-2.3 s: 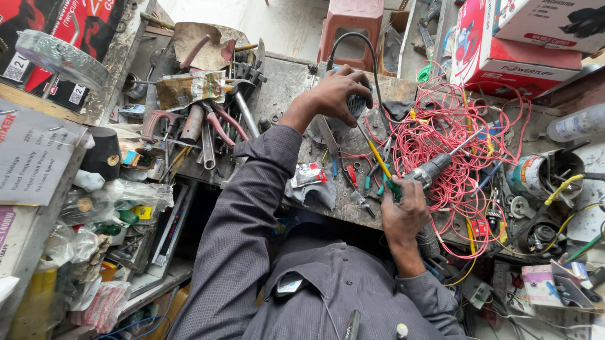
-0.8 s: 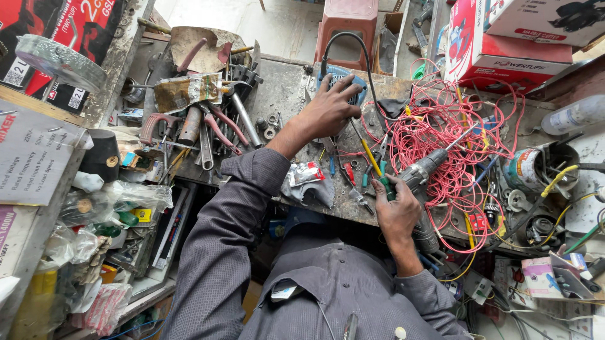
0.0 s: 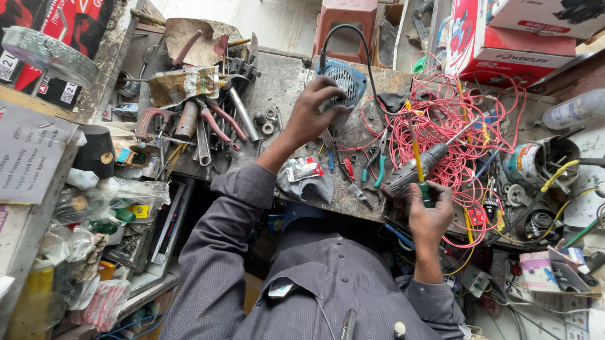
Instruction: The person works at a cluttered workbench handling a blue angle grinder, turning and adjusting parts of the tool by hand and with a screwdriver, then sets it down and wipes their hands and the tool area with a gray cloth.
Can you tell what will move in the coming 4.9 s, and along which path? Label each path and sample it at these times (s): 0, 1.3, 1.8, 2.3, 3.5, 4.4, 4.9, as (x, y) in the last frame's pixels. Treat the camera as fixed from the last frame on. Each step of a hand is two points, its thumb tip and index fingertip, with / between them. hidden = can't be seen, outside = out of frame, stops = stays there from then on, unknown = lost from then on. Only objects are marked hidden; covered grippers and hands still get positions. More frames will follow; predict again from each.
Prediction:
screwdriver with green handle and yellow shaft: (419, 168) (384, 137) (388, 144) (394, 134) (404, 154) (414, 151) (406, 146)
small red and white plastic packet: (304, 168) (304, 168) (304, 168) (304, 168) (304, 168) (311, 166) (318, 161)
left hand: (345, 109)/(344, 99) (345, 143)/(340, 136) (351, 120)/(344, 79) (352, 118)/(345, 81) (348, 143)/(349, 136) (311, 172)/(312, 162) (316, 167)/(318, 157)
right hand: (414, 184)/(428, 185) (384, 148)/(385, 142) (371, 126)/(374, 121) (355, 114)/(372, 121) (367, 153)/(388, 155) (377, 153)/(378, 145) (357, 158)/(355, 148)

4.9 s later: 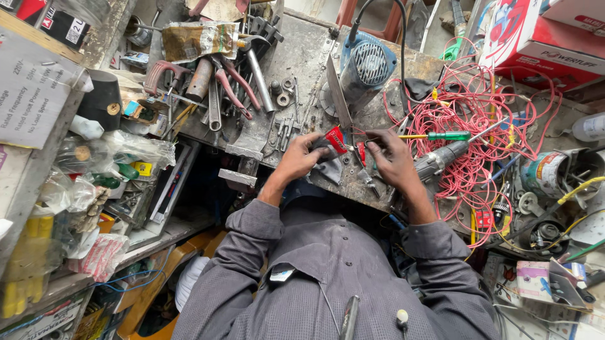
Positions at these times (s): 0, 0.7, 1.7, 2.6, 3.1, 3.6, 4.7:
blue power cutter (grinder) with black cord: (362, 72) (362, 72) (390, 122) (346, 76) stops
small red and white plastic packet: (334, 142) (327, 136) (322, 139) stops
left hand: (326, 148)/(329, 138) (333, 134)/(327, 107) (405, 139)/(435, 127) (361, 112)/(329, 55) stops
right hand: (370, 144)/(369, 133) (373, 132)/(376, 131) (469, 163)/(472, 158) (371, 118)/(375, 113) (362, 105)/(366, 102) (358, 113)/(367, 98) (362, 101)/(363, 98)

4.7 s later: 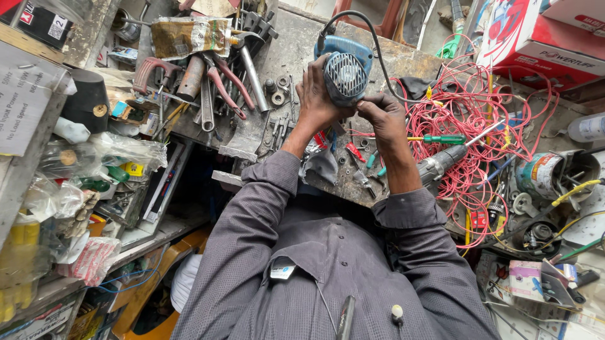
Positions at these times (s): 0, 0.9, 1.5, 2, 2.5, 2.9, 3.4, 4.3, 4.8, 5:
left hand: (358, 110)/(328, 50) (359, 109)/(330, 46) (359, 110)/(329, 49) (358, 106)/(327, 43) (352, 112)/(369, 65) stops
right hand: (358, 100)/(359, 97) (358, 95)/(363, 87) (363, 113)/(364, 104) (387, 151)/(389, 145) (348, 171)/(346, 162) (356, 130)/(359, 122) (356, 109)/(363, 101) (356, 106)/(359, 99) (358, 101)/(363, 92) (357, 100)/(362, 93)

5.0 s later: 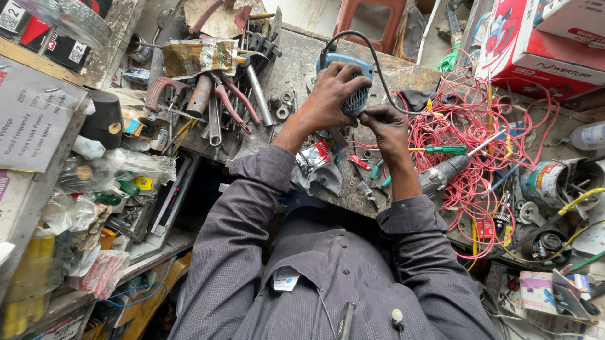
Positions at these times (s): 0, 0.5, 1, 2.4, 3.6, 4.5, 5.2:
screwdriver with green handle and yellow shaft: (422, 149) (422, 149) (422, 149) (422, 149) (421, 160) (392, 165) (396, 160)
left hand: (353, 127)/(369, 82) (356, 127)/(369, 84) (355, 129)/(370, 87) (360, 123)/(368, 114) stops
right hand: (359, 113)/(364, 106) (366, 107)/(372, 100) (360, 112)/(365, 105) (365, 116)/(374, 116) (425, 167)/(430, 160) (395, 189)/(404, 174) (398, 184)/(403, 168)

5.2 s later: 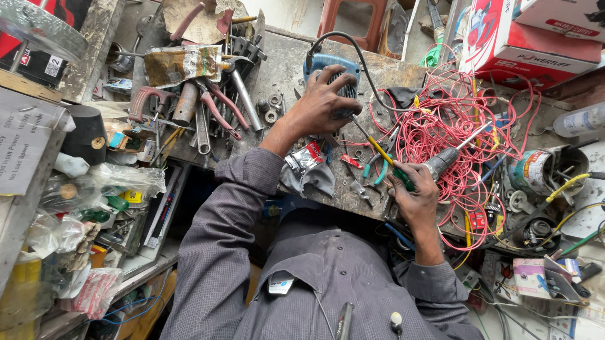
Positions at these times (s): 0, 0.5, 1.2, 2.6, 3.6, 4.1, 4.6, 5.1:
screwdriver with green handle and yellow shaft: (387, 158) (387, 163) (379, 163) (384, 162) (387, 159) (383, 159) (387, 160) (376, 167)
left hand: (347, 123)/(356, 112) (345, 121)/(356, 112) (343, 122)/(353, 113) (353, 115)/(359, 90) stops
right hand: (390, 181)/(394, 165) (395, 177)/(400, 168) (387, 180)/(393, 173) (385, 179)/(401, 163) (389, 178)/(405, 160) (387, 178)/(398, 165) (396, 181)/(398, 171) (384, 179)/(376, 175)

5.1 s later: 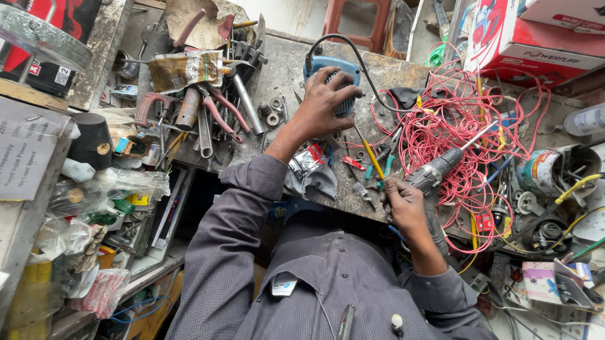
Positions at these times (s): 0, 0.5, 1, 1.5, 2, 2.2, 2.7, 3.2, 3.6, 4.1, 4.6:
screwdriver with green handle and yellow shaft: (378, 168) (379, 166) (387, 162) (378, 165) (383, 162) (375, 166) (373, 167) (375, 164) (377, 164) (373, 164) (390, 169)
left hand: (352, 122)/(360, 95) (351, 123)/(361, 95) (346, 124)/(361, 94) (345, 123)/(361, 93) (344, 123)/(360, 96) (345, 123)/(360, 94) (345, 123)/(360, 94) (345, 123)/(360, 94) (344, 123)/(359, 94) (346, 122)/(360, 92) (361, 133)/(358, 95)
right hand: (387, 180)/(379, 177) (399, 175)/(389, 184) (397, 179)/(393, 176) (392, 181)/(382, 181) (392, 176)/(396, 170) (391, 179)/(368, 186) (386, 180)/(365, 188) (385, 179)/(366, 189) (385, 178)/(378, 178) (390, 181)/(371, 187) (388, 189)/(386, 166)

